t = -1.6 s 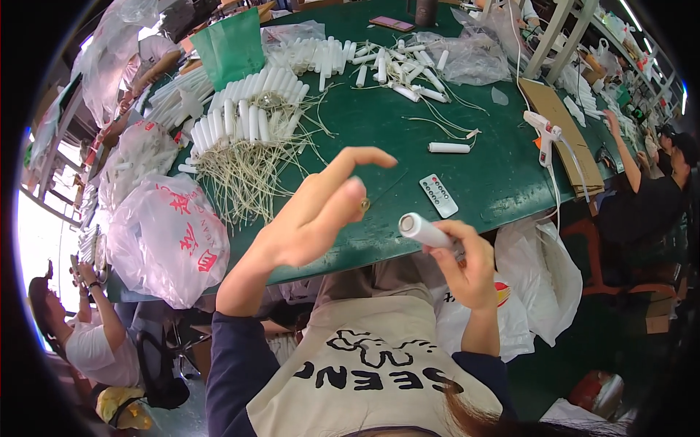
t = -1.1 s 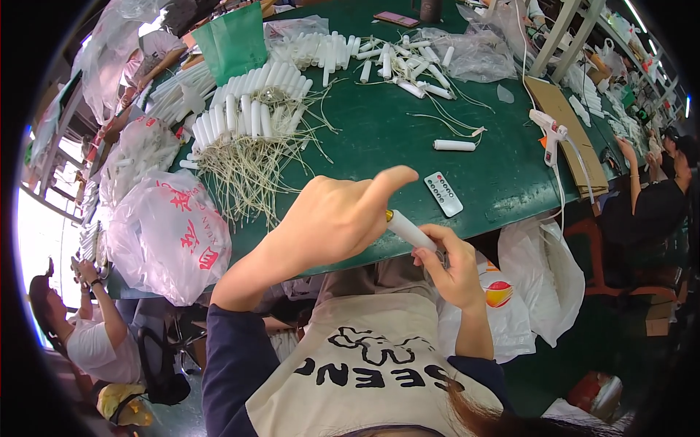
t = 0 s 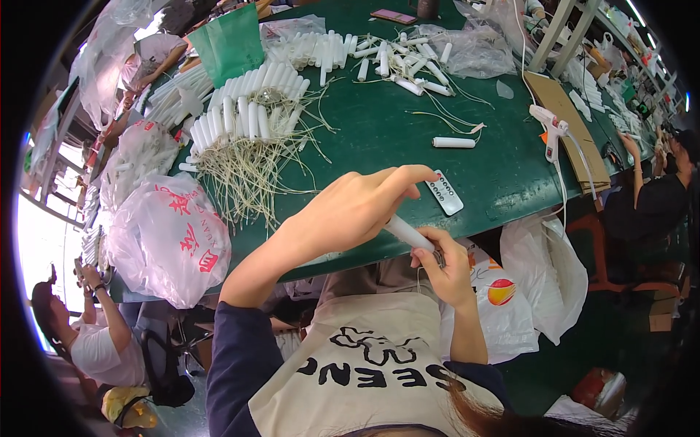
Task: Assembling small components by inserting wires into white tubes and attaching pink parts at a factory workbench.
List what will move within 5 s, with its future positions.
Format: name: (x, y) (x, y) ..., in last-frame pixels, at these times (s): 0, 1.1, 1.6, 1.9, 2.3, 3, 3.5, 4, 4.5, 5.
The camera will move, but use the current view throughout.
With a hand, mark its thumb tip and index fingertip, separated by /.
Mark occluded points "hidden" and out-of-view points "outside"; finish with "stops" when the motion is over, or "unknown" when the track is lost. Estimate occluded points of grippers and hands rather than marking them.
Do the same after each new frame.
white candle tube with wire: (410, 234) (440, 217) (433, 226) (421, 239) (409, 250) (398, 249) stops
small remote control: (444, 192) (444, 192) (444, 192) (444, 192) (442, 190) (460, 205) (464, 218) (447, 204) (477, 280) (450, 181)
thin brass strip with white tip: hidden hidden (420, 209) (414, 229) (413, 244) (407, 247) (415, 253) stops
left hand: (394, 200)/(427, 175) (389, 176)/(386, 178) (420, 202)/(419, 201) (411, 228)/(426, 236) (404, 243)/(416, 252) (396, 247)/(409, 254) (399, 253)/(412, 259) (396, 252)/(409, 259) (396, 250)/(407, 257) (399, 254)/(410, 261)
right hand: (418, 248)/(415, 235) (445, 233)/(437, 223) (436, 238)/(431, 226) (428, 248)/(422, 236) (442, 196)/(454, 182) (446, 211)/(453, 202) (469, 201)/(463, 218) (454, 189)/(455, 206) (472, 266)/(475, 283) (456, 177)/(465, 181)

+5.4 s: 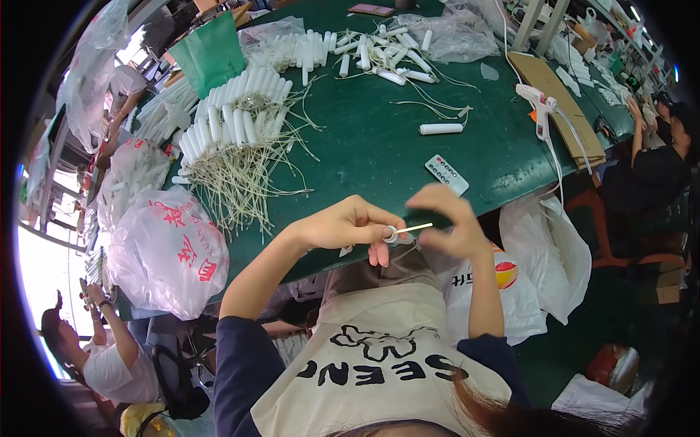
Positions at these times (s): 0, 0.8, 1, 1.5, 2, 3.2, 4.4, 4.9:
white candle tube with wire: (397, 236) (461, 235) (444, 240) (422, 231) (413, 221) hidden hidden hidden
white candle tube with wire: (441, 129) (441, 129) (441, 129) (441, 129) (441, 129) (441, 129) (527, 90) (517, 65)
yellow battery: hidden hidden hidden (394, 222) (367, 226) hidden (322, 179) (327, 186)
thin brass strip with white tip: (401, 231) (376, 190) (370, 181) stops
left hand: (388, 231)/(404, 238) (411, 184)/(409, 180) (431, 195)/(435, 228) (398, 198)/(402, 232) (392, 237)/(394, 220) (229, 97)/(207, 99) (326, 187)/(336, 176) (331, 193)/(342, 184)
right hand: (419, 225)/(420, 202) (458, 243)/(463, 229) (452, 244)/(450, 228) (439, 235)/(427, 220) (403, 233)/(411, 219) (427, 190)/(427, 190) (526, 91)/(526, 76) (515, 65)/(515, 55)

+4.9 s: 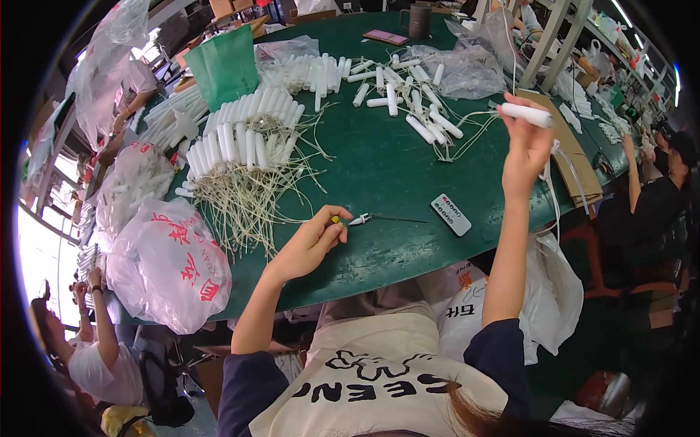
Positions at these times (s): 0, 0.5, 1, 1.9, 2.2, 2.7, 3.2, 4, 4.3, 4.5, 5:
white candle tube with wire: (526, 114) (497, 103) (455, 118) (401, 206) (386, 215) (389, 220) (394, 223) (392, 217) (378, 195) (378, 185) (441, 224)
yellow battery: (335, 220) (367, 187) (384, 162) (341, 162) (339, 172) (346, 184) (361, 188) (344, 174) (338, 169) (340, 168) (310, 239)
loose thin wire: hidden hidden hidden hidden hidden hidden hidden hidden (437, 149) (432, 158) (401, 186)
left hand: (339, 227)/(349, 219) (391, 199)/(382, 176) (412, 169)/(403, 164) (366, 158)/(364, 154) (360, 170)/(361, 163) (369, 181)/(368, 172) (377, 186)/(375, 180) (373, 185)/(368, 183) (348, 164)/(343, 161) (362, 157)/(361, 151) (354, 226)/(355, 209)
right hand: (526, 115)/(526, 104) (508, 114)/(492, 92) (459, 119)/(451, 109) (401, 208)/(395, 197) (397, 208)/(384, 204) (382, 184)/(390, 177) (395, 175)/(398, 172) (401, 172)/(404, 175) (463, 152)/(467, 153) (450, 168)/(461, 153) (429, 246)/(438, 216)

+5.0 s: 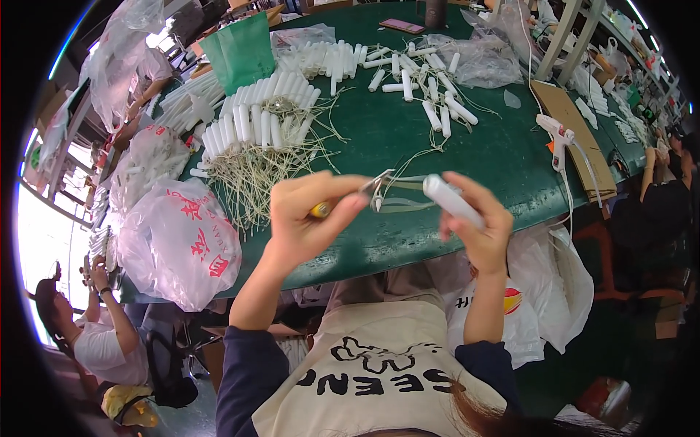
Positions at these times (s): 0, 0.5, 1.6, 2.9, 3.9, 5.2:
white candle tube with wire: (453, 202) (434, 277) (402, 256) (426, 249) (425, 256) (425, 277)
yellow battery: (320, 209) (370, 235) hidden hidden hidden hidden
thin brass strip with white tip: (380, 198) (380, 198) (380, 198) (406, 215) (421, 240) (430, 270)
left hand: (365, 198)/(367, 181) (364, 222)/(380, 195) (383, 230)/(415, 208) (399, 211)/(400, 220) (415, 248)/(423, 242) (416, 279)/(431, 283)
right hand: (440, 223)/(451, 195) (417, 306)/(421, 276) (390, 269)/(397, 250) (414, 256)/(420, 244) (409, 268)/(417, 248) (415, 286)/(426, 270)

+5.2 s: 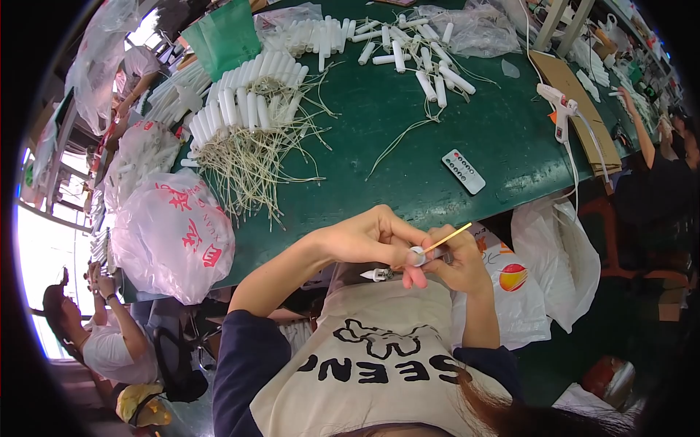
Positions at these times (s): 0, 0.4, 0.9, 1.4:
white candle tube with wire: (424, 256) (423, 250) (427, 231) (425, 232)
thin brass strip with white tip: (429, 249) (424, 243) (422, 229) (422, 219)
left hand: (414, 259)/(431, 263) (413, 257)/(433, 258) (414, 233)/(430, 215) (414, 228)/(425, 223)
right hand: (415, 265)/(426, 249) (412, 264)/(418, 243) (411, 246)/(420, 226) (411, 247)/(421, 228)

